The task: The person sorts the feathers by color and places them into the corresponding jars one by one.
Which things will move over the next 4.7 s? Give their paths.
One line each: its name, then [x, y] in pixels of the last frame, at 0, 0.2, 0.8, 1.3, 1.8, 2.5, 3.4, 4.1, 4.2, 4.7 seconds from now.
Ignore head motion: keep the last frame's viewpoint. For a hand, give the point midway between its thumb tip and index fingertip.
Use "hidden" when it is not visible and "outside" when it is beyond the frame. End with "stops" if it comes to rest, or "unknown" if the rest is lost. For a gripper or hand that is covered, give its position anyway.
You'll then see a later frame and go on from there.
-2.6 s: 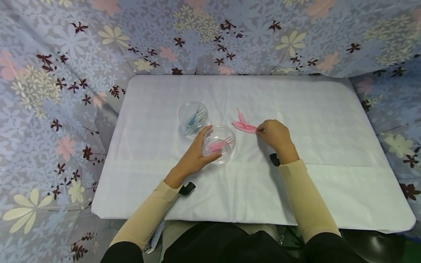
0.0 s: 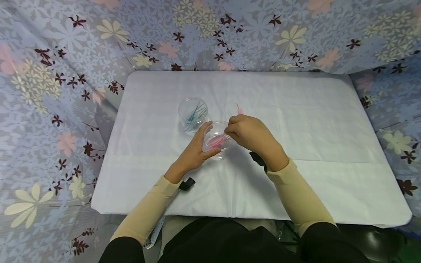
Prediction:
pink feather: [245, 124] [245, 124] [245, 124] [245, 124] [245, 121] [247, 118] [229, 121] [214, 135] [214, 136] [214, 139]
right hand: [232, 134] [231, 138] [243, 123] [266, 123] [262, 124] [267, 120] [250, 119] [227, 131] [226, 133] [225, 138]

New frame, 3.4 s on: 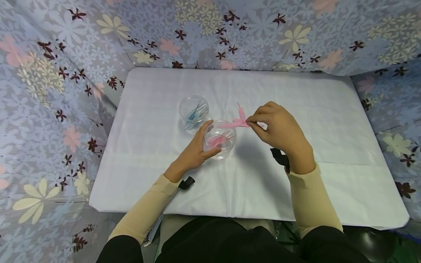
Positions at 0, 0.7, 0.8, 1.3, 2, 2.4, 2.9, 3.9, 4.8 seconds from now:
pink feather: [232, 125] [217, 138] [216, 139] [216, 142] hidden hidden hidden hidden hidden
pink feather: [245, 124] [245, 124] [245, 124] [245, 124] [245, 124] [245, 124] [247, 123] [245, 122] [223, 142]
right hand: [253, 124] [229, 135] [228, 136] [227, 140] [263, 120] [262, 125] [263, 126] [263, 122] [237, 136]

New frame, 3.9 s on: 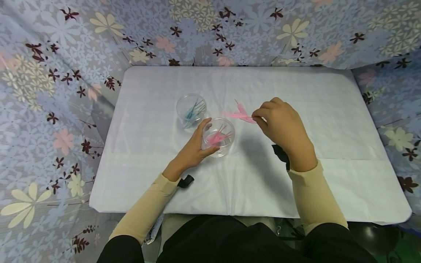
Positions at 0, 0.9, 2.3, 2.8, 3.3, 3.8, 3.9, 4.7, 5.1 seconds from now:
pink feather: [237, 115] [216, 137] hidden hidden hidden hidden hidden hidden hidden
right hand: [260, 118] [234, 133] [266, 125] [265, 128] [265, 128] [265, 131] stops

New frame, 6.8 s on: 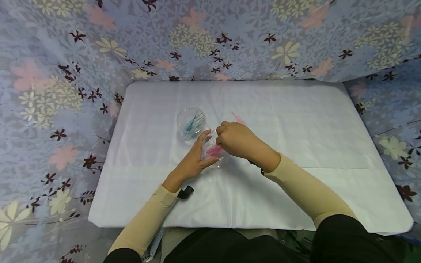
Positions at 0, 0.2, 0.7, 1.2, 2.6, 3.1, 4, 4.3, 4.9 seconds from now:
pink feather: [239, 120] [239, 120] [239, 120] [239, 120] [238, 125] [239, 125] [227, 126] [218, 144] [210, 155]
left hand: [220, 144] [220, 144] [217, 153] [216, 153] unknown
right hand: [226, 144] [223, 146] [240, 119] [237, 120] [241, 119] [238, 119] [237, 124] [229, 141] [215, 152]

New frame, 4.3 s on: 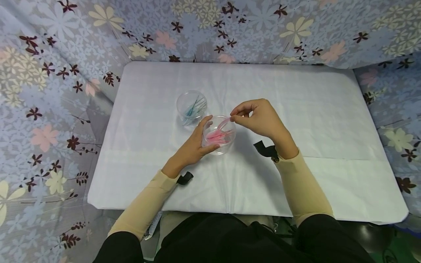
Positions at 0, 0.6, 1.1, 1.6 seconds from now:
pink feather: [223, 123] [214, 136] [214, 137] hidden
right hand: [236, 117] [221, 130] [223, 132] unknown

